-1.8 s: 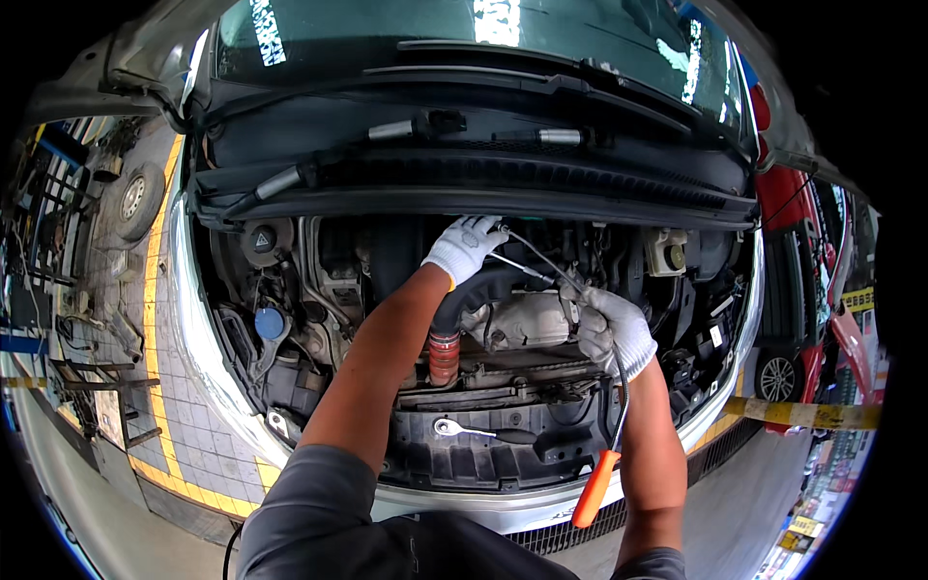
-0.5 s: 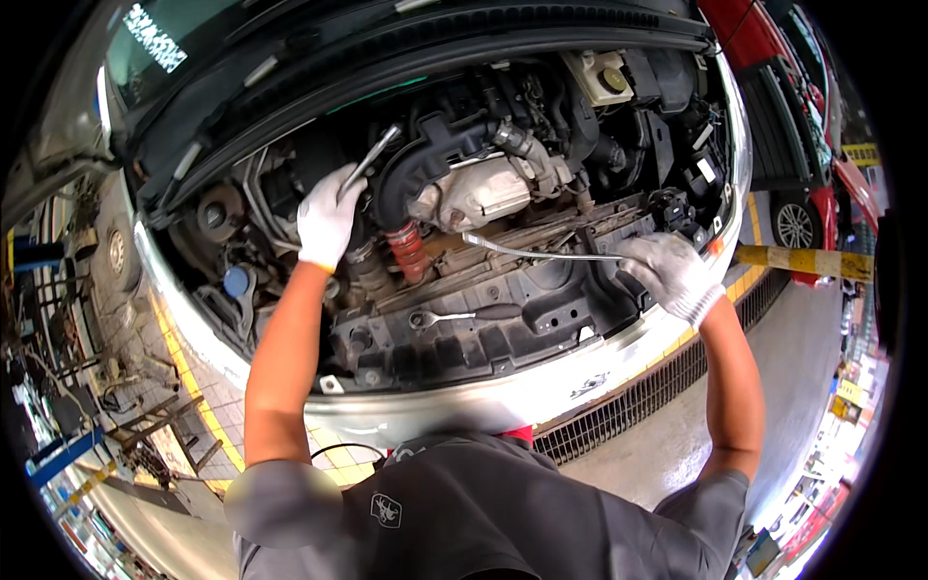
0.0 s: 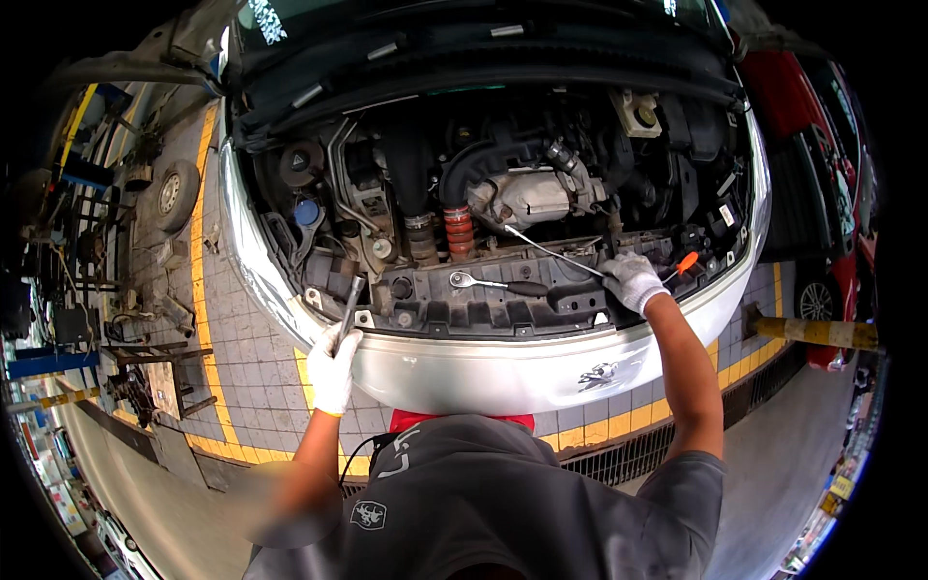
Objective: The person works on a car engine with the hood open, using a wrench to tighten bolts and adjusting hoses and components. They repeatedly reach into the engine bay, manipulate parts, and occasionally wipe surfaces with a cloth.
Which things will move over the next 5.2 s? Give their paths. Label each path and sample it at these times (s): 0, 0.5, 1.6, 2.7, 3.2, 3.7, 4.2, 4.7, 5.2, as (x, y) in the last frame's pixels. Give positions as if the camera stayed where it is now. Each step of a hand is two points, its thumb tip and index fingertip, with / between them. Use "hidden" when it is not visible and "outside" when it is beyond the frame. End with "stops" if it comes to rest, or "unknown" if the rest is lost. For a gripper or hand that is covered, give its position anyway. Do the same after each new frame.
flexible metal pickup tool with orange handle: (599, 274) (578, 267) stops
long steel socket extension: (349, 309) (481, 283) hidden hidden hidden hidden hidden hidden hidden
left hand: (356, 334)/(352, 322) (471, 298)/(463, 280) (314, 237)/(304, 235) (309, 238)/(301, 237) (313, 238)/(305, 237) (312, 239)/(303, 238) (312, 238)/(304, 238) (310, 240)/(300, 238) (306, 244)/(297, 244)
right hand: (608, 282)/(603, 268) (503, 258)/(502, 249) (492, 105)/(499, 96) (481, 105)/(489, 94) (506, 104)/(512, 105) (495, 102)/(514, 94) (497, 103)/(512, 99) (492, 113)/(499, 111) (499, 123)/(506, 117)

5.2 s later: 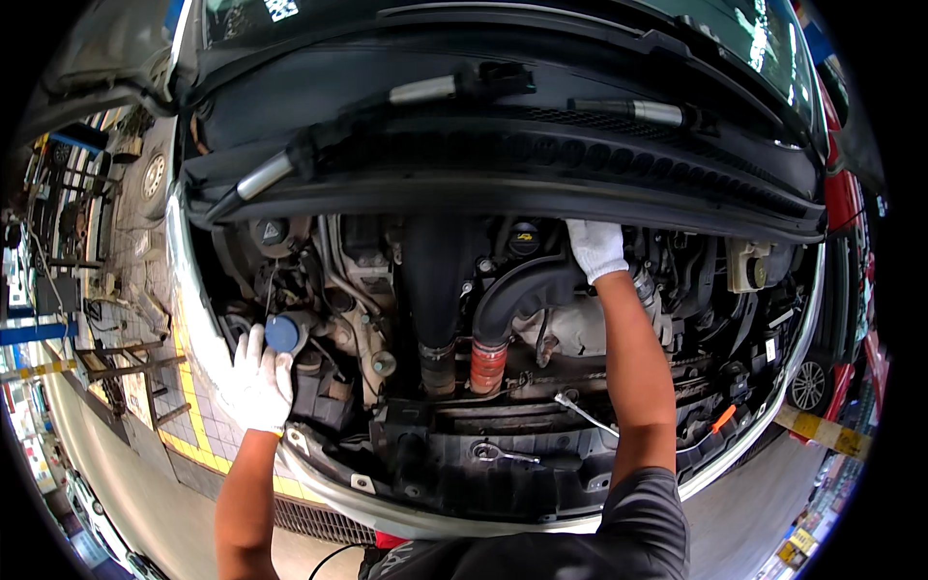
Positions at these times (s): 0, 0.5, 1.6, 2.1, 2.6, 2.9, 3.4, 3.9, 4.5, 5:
left hand: (283, 358)/(270, 351) (267, 371)/(258, 357) (282, 355)/(272, 347) (276, 356)/(267, 346) (563, 227)/(524, 191) (534, 179)/(517, 157) (505, 170)/(519, 145) (495, 152)/(503, 130) (510, 162)/(511, 130) (506, 166)/(508, 145)
right hand: (565, 209)/(572, 196) (567, 234)/(566, 224) (551, 193)/(562, 179) (577, 389)/(584, 366) (663, 360)/(666, 358) (663, 366)/(659, 372) (661, 362)/(656, 364) stops

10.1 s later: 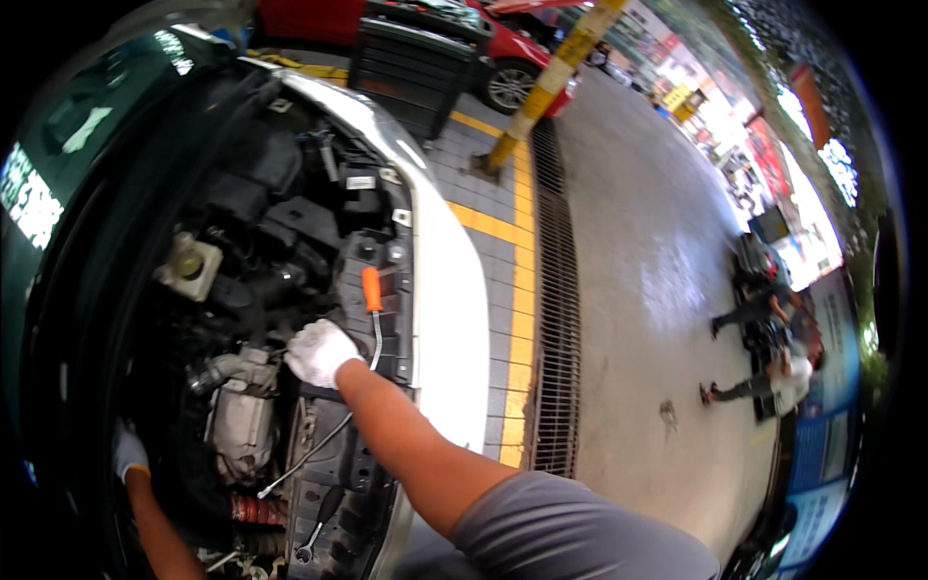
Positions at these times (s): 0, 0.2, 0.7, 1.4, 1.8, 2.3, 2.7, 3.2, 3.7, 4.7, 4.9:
right hand: (292, 359)/(307, 357) (293, 357)/(304, 353) (292, 357)/(304, 353) (290, 356)/(303, 353) (293, 357)/(305, 354) (292, 357)/(304, 354) (291, 357)/(302, 354) (292, 356)/(306, 354) (294, 356)/(307, 353) (306, 341)/(318, 335) (303, 343)/(315, 338)

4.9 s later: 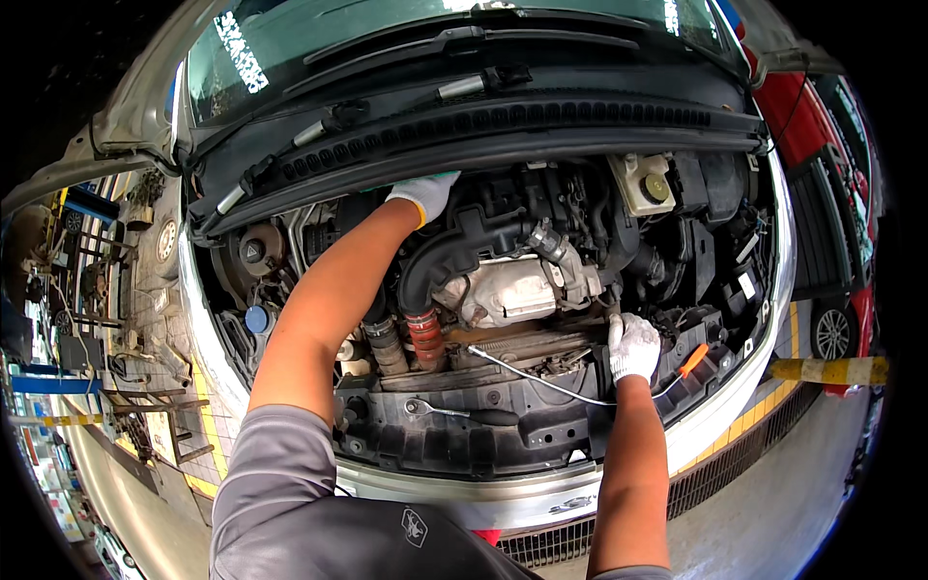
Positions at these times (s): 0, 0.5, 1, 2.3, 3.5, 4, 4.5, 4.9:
left hand: (445, 182)/(447, 166) (443, 184)/(441, 164) (422, 172)/(418, 163) (449, 180)/(439, 172) (444, 186)/(430, 184) (444, 180)/(430, 178) (441, 182)/(424, 184) (446, 181)/(430, 185)
right hand: (615, 315)/(620, 321) (611, 320)/(614, 336) (605, 315)/(607, 322) (615, 312)/(622, 319) (429, 420)/(431, 408) (637, 317)/(645, 313) (619, 323)/(623, 321) (649, 303)/(656, 305)

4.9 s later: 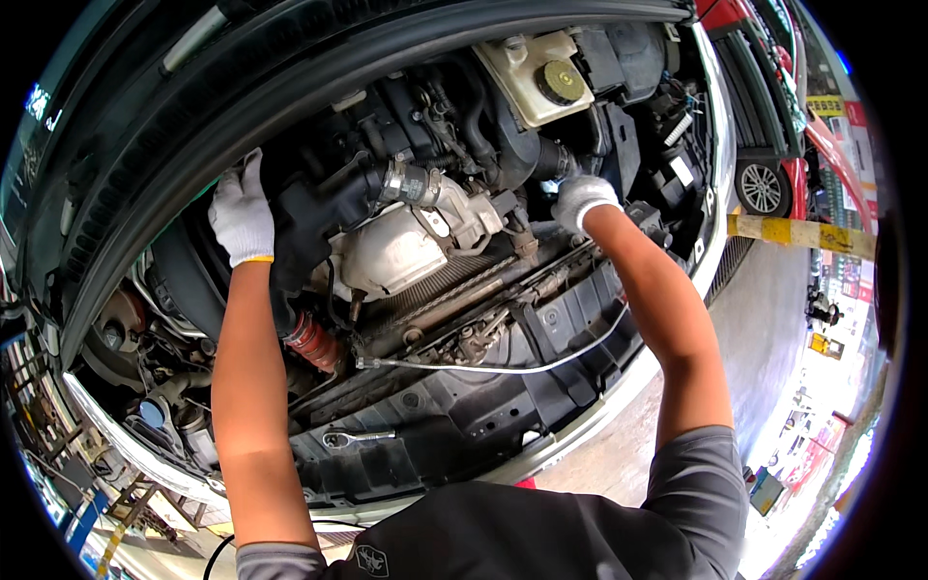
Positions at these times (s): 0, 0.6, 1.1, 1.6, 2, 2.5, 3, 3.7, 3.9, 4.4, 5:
ratchet wrench with black grip: (384, 435) (384, 435) (384, 435) (378, 432) (318, 290) (302, 141) (283, 161) hidden hidden hidden hidden
black work light: (552, 190) (608, 320) (595, 304) stops
left hand: (255, 153)/(242, 165) (283, 148)/(270, 162) (285, 139)/(262, 147) (288, 137)/(280, 143) (283, 144)/(273, 153) (287, 150)/(285, 142) (276, 157)/(278, 148) (251, 157)/(246, 144) (245, 157)/(238, 145) (258, 153)/(250, 140) (255, 153)/(247, 141)
right hand: (563, 207)/(572, 204) (619, 354)/(639, 341) (424, 393)/(419, 365) (394, 438)/(384, 421) (301, 312)/(309, 287) (289, 161)/(305, 143) (281, 180)/(295, 156) (255, 157)/(262, 131) (252, 166)/(254, 135) (272, 161)/(274, 137) (272, 161)/(274, 143)

